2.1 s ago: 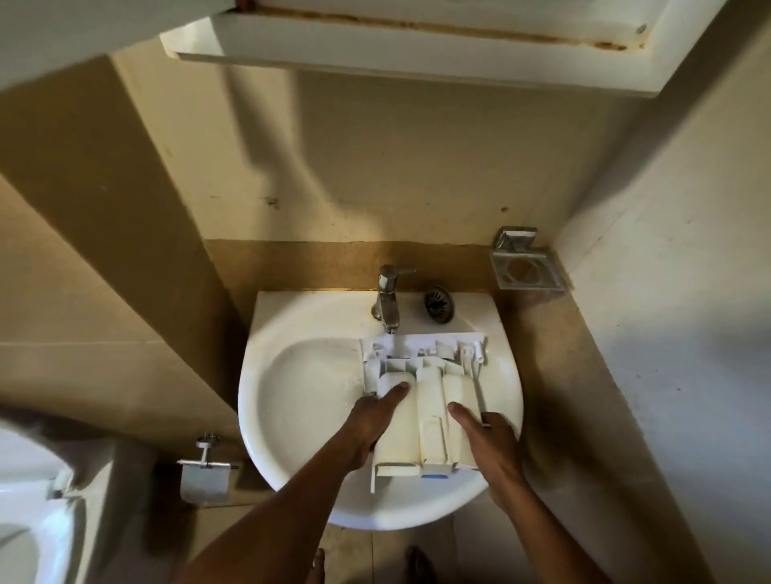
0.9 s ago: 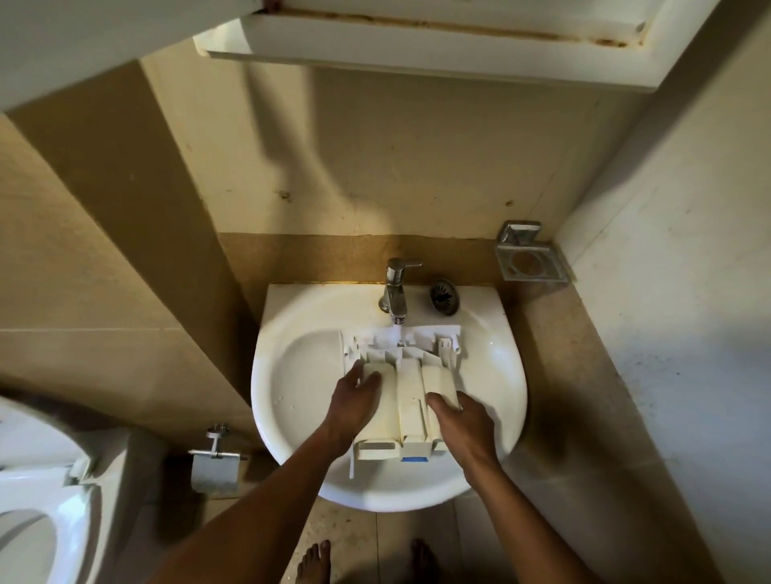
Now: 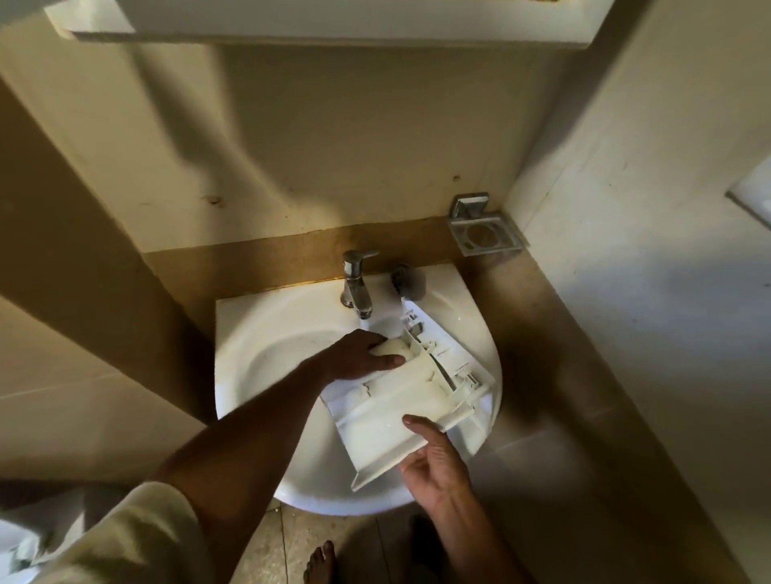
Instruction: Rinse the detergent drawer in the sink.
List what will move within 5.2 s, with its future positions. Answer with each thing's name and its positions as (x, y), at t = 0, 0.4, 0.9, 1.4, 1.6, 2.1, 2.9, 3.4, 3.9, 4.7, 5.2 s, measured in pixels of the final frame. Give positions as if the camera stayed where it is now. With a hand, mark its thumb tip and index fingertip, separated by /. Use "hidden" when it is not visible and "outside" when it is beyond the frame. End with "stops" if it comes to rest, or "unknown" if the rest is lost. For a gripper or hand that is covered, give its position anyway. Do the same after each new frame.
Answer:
white detergent drawer with blue insert: (407, 395) (381, 375) (391, 370) (400, 396) (405, 388) (390, 384) (388, 378) (386, 401) stops
left hand: (405, 363)/(391, 352) (326, 348)/(300, 361) (354, 351)/(352, 359) (374, 344)/(369, 349) (379, 339)/(378, 341) (357, 323)/(357, 324) (396, 398)/(331, 348) (337, 329)/(344, 333) (350, 317)/(365, 311) (339, 334)/(358, 321) (374, 378)/(387, 380)
right hand: (395, 430)/(405, 404) (363, 393)/(381, 384) (377, 419)/(383, 404) (465, 430)/(475, 444) (428, 406)/(431, 422) (383, 432)/(374, 425) (363, 431)/(361, 431) (381, 326)/(375, 325) (358, 319)/(351, 316) (360, 323)/(354, 325) (388, 383)/(382, 391)

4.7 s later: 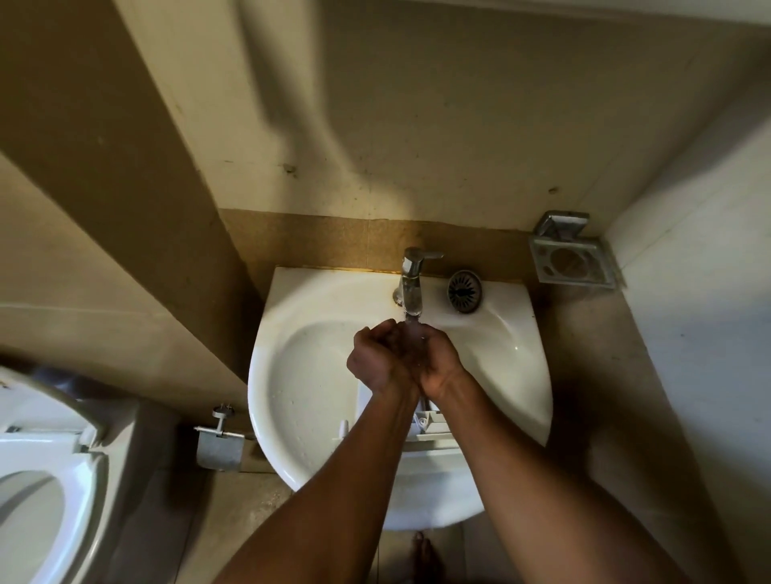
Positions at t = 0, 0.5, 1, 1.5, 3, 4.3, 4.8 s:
white detergent drawer with blue insert: (424, 419) (424, 419) (424, 419) (424, 419) (435, 434) (340, 374) (354, 376)
left hand: (379, 332)/(402, 324) (403, 390)/(415, 397) (386, 338)/(398, 342) (389, 325)/(413, 317) (419, 418)/(423, 399) (307, 370)/(313, 359) (309, 356)/(325, 362)
right hand: (404, 326)/(398, 327) (417, 399)/(408, 405) (412, 340)/(411, 335) (404, 323)/(405, 322) (453, 408)/(451, 363) (447, 314)/(430, 330) unknown

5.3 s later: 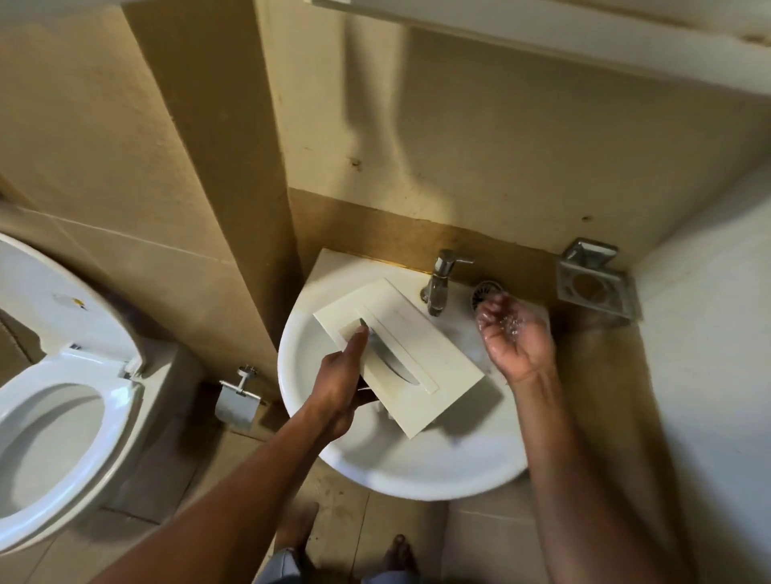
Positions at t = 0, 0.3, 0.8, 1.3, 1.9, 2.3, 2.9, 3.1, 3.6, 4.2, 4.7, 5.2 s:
white detergent drawer with blue insert: (398, 360) (416, 359) (399, 359) (405, 364) (427, 374) (386, 354) (389, 345) (387, 326) (424, 325) (429, 335) (427, 358) (426, 377)
left hand: (364, 331)/(373, 340) (395, 338)/(401, 344) (349, 312)/(364, 337) (354, 323)/(372, 342) (397, 326)/(406, 348) (360, 343)/(365, 335) (369, 337)/(372, 335) (393, 342)/(392, 334) (444, 350)/(445, 352) (428, 360)/(433, 363) (412, 381)/(418, 374) (422, 407)/(418, 387)
right hand: (493, 299)/(497, 296) (437, 324)/(422, 319) unknown

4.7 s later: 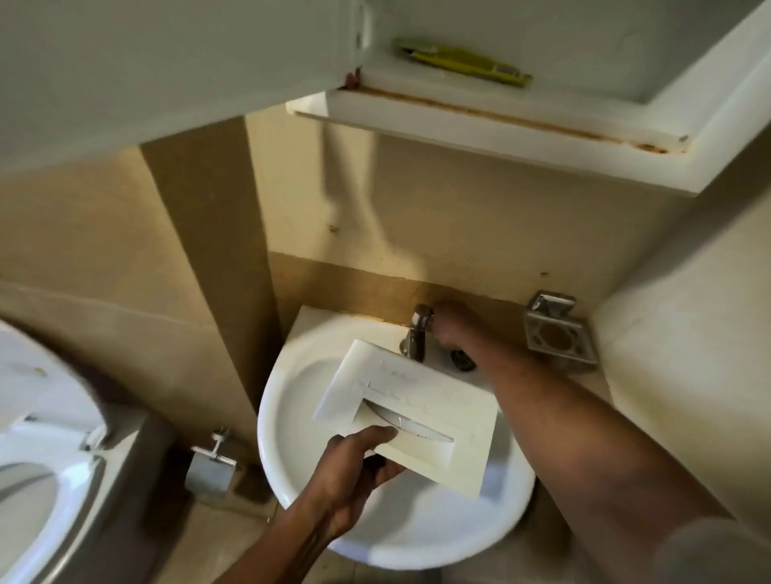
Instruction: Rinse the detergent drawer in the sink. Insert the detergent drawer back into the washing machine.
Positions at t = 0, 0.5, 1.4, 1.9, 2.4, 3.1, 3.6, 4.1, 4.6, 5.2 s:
white detergent drawer with blue insert: (410, 414) (414, 438) (420, 535) (456, 378) (450, 364) (476, 395) (432, 466) outside (410, 562) outside
left hand: (397, 440)/(402, 433) (407, 468)/(403, 446) (264, 441)/(334, 489) (391, 472)/(406, 389) (372, 410)/(381, 378) (374, 433)/(378, 429) (342, 445)/(348, 462) (340, 564)/outside (358, 516)/(352, 522) (425, 513)/(464, 492)
right hand: (432, 320)/(435, 326) (434, 344)/(440, 357) (513, 499)/(503, 525) (492, 431)/(497, 395) (513, 391)/(521, 377) (557, 496)/(555, 427) (559, 514)/(553, 440) (491, 578)/outside (518, 525)/(494, 513) outside/(466, 492)

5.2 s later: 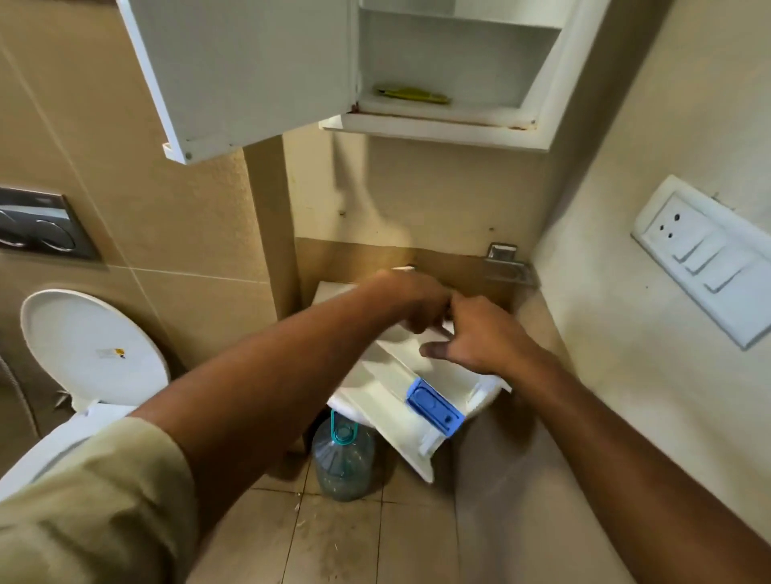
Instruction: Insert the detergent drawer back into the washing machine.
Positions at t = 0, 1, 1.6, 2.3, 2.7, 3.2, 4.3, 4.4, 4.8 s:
white detergent drawer with blue insert: (410, 376) (411, 373) (438, 285) (428, 311) (399, 379) (409, 394) (386, 439) (390, 441) (377, 443)
left hand: (417, 319)/(439, 318) (360, 358)/(361, 354) (369, 292)/(370, 274) (368, 308)/(368, 302) (355, 347)/(351, 346) (438, 322)/(441, 298) (349, 413)/(346, 415) (356, 413)/(350, 419) (337, 441)/(336, 452)
right hand: (424, 348)/(438, 309) (453, 382)/(444, 380) (482, 307)/(493, 294) (474, 330)/(484, 316) (430, 395)/(450, 394) (461, 341)/(464, 340) (432, 457)/(430, 455) (432, 459)/(435, 459) (423, 445)/(421, 444)

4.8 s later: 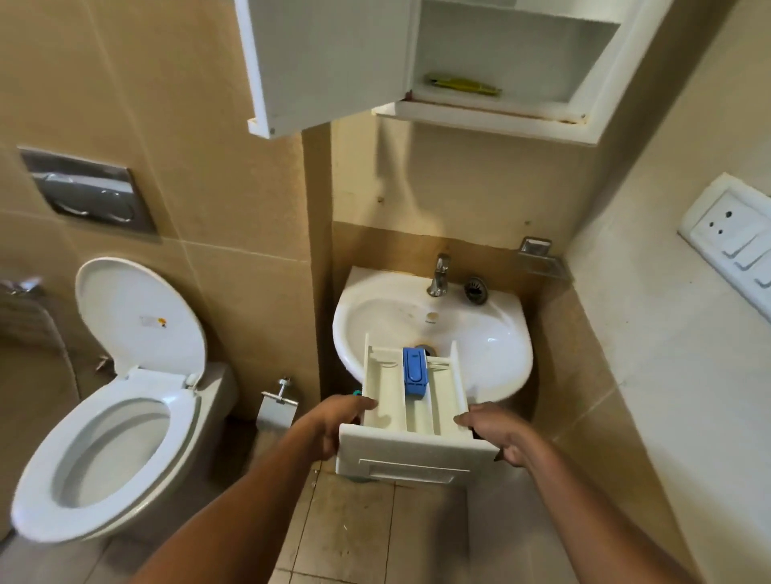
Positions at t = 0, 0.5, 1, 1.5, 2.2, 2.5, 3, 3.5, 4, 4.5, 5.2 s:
white detergent drawer with blue insert: (414, 415) (291, 489) outside outside hidden hidden hidden hidden hidden hidden hidden
left hand: (376, 410)/(373, 421) (244, 521)/(240, 524) outside unknown
right hand: (459, 420)/(457, 419) (339, 463)/(340, 473) outside outside outside outside outside unknown

